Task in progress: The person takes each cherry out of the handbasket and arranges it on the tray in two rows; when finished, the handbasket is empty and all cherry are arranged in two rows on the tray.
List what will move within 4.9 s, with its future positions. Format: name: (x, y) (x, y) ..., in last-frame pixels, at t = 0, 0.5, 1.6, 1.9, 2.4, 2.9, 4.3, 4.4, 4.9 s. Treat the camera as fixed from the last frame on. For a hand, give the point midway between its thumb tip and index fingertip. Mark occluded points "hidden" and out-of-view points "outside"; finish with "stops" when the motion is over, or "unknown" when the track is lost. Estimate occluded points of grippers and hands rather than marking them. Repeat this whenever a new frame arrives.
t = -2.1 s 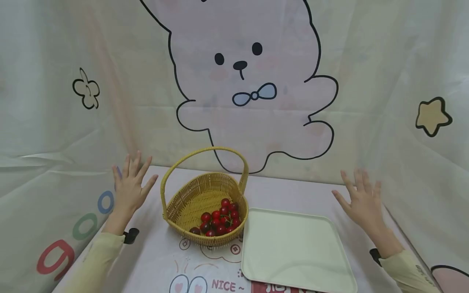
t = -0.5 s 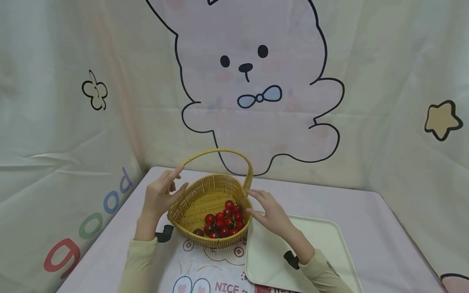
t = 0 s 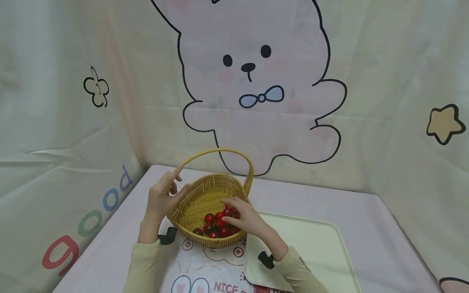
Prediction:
dark red cherry: (198, 232) (198, 232) (198, 229) (195, 227) (194, 222) (195, 215) (231, 211) (236, 213) (256, 214)
right hand: (224, 212) (207, 222) (198, 234) (196, 229) (195, 224) (197, 218) (234, 214) (238, 215) (259, 215)

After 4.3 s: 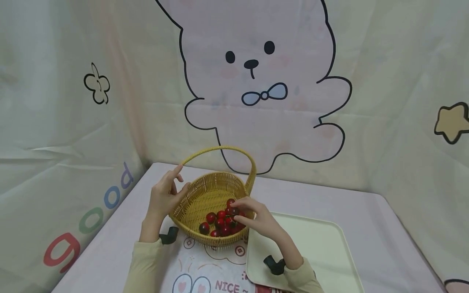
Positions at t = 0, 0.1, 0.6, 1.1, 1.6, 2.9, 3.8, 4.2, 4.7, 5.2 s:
dark red cherry: (233, 211) (238, 212) (258, 214) (265, 218) (264, 222) stops
right hand: (236, 213) (240, 214) (261, 215) (268, 219) (266, 225) (266, 219) (247, 219) (234, 222) (219, 221) (210, 225)

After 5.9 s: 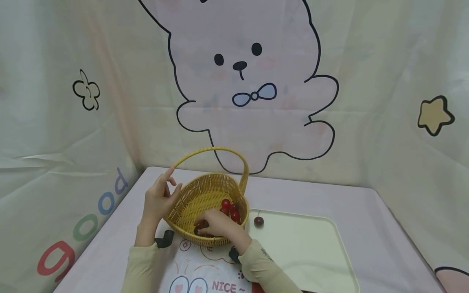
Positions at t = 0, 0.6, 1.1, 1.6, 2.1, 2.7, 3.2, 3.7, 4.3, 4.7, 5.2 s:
dark red cherry: (199, 230) (196, 228) (194, 225) (197, 222) (209, 218) (225, 215) (239, 214) (253, 215) (265, 217) (269, 218) (269, 220)
right hand: (198, 231) (196, 231) (194, 228) (198, 225) (209, 221) (226, 218) (239, 216) (254, 219) (267, 219) (271, 220) (272, 223)

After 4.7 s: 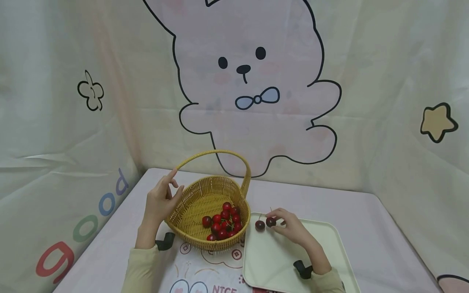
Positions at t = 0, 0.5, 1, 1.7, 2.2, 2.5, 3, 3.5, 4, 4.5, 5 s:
right hand: (273, 224) (274, 227) (274, 227) (273, 222) (267, 217) (259, 217) (242, 217) (226, 218) (217, 217) (210, 218) (207, 219)

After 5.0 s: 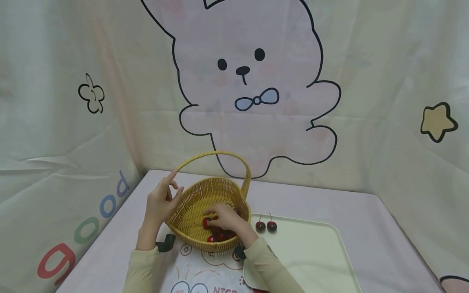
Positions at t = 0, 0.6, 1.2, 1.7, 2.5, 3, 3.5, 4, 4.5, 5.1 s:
red cherry: (207, 223) (207, 222) (207, 215) (209, 209) (219, 211) (234, 213) (251, 211) (267, 214) (277, 219) (283, 223)
right hand: (207, 220) (207, 222) (206, 216) (210, 211) (220, 213) (233, 215) (252, 214) (269, 216) (280, 222) (286, 225)

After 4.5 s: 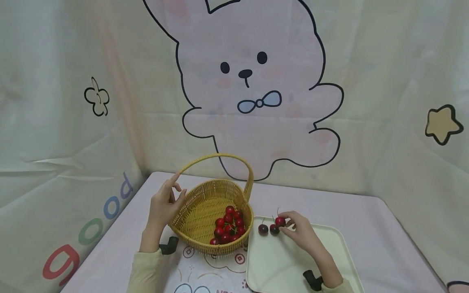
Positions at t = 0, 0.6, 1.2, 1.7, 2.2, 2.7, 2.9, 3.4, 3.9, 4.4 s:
red cherry: (280, 221) (286, 226) (285, 228) stops
right hand: (283, 224) (289, 228) (288, 232) (288, 230) (285, 225) (267, 225) (258, 224) (243, 218) (229, 213) (224, 209)

